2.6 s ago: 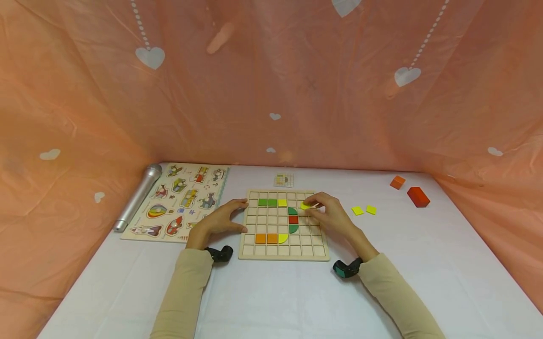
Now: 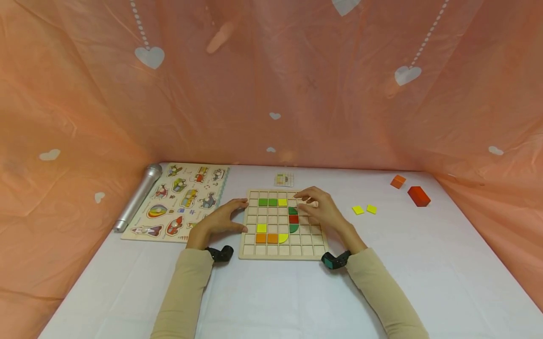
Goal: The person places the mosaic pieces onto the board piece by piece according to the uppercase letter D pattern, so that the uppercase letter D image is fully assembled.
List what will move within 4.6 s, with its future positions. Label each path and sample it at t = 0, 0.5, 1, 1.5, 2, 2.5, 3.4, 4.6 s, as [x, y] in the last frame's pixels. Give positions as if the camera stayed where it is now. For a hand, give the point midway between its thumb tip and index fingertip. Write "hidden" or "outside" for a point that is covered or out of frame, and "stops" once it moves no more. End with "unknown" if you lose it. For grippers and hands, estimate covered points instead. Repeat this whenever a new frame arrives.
yellow square mosaic tile: [358, 210] [358, 209] [358, 208] [352, 206] [309, 200] [267, 212] [261, 220] [262, 219]
right hand: [293, 202] [343, 199] [353, 209] [347, 208] [304, 202] [264, 213] [259, 219] [358, 196]

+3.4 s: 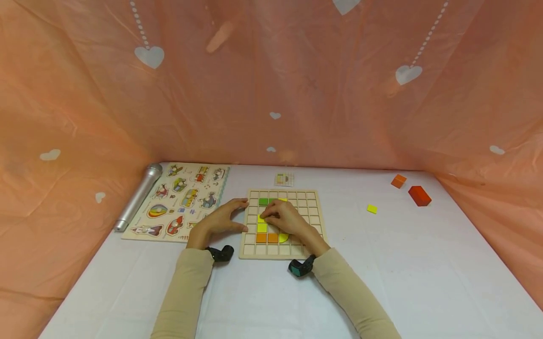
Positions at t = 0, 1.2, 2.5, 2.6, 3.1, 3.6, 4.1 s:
yellow square mosaic tile: [372, 209] [372, 209] [353, 199] [344, 195] [300, 194] [267, 205] [262, 210]
right hand: [259, 219] [358, 196] [350, 200] [342, 197] [297, 195] [265, 207] [260, 211]

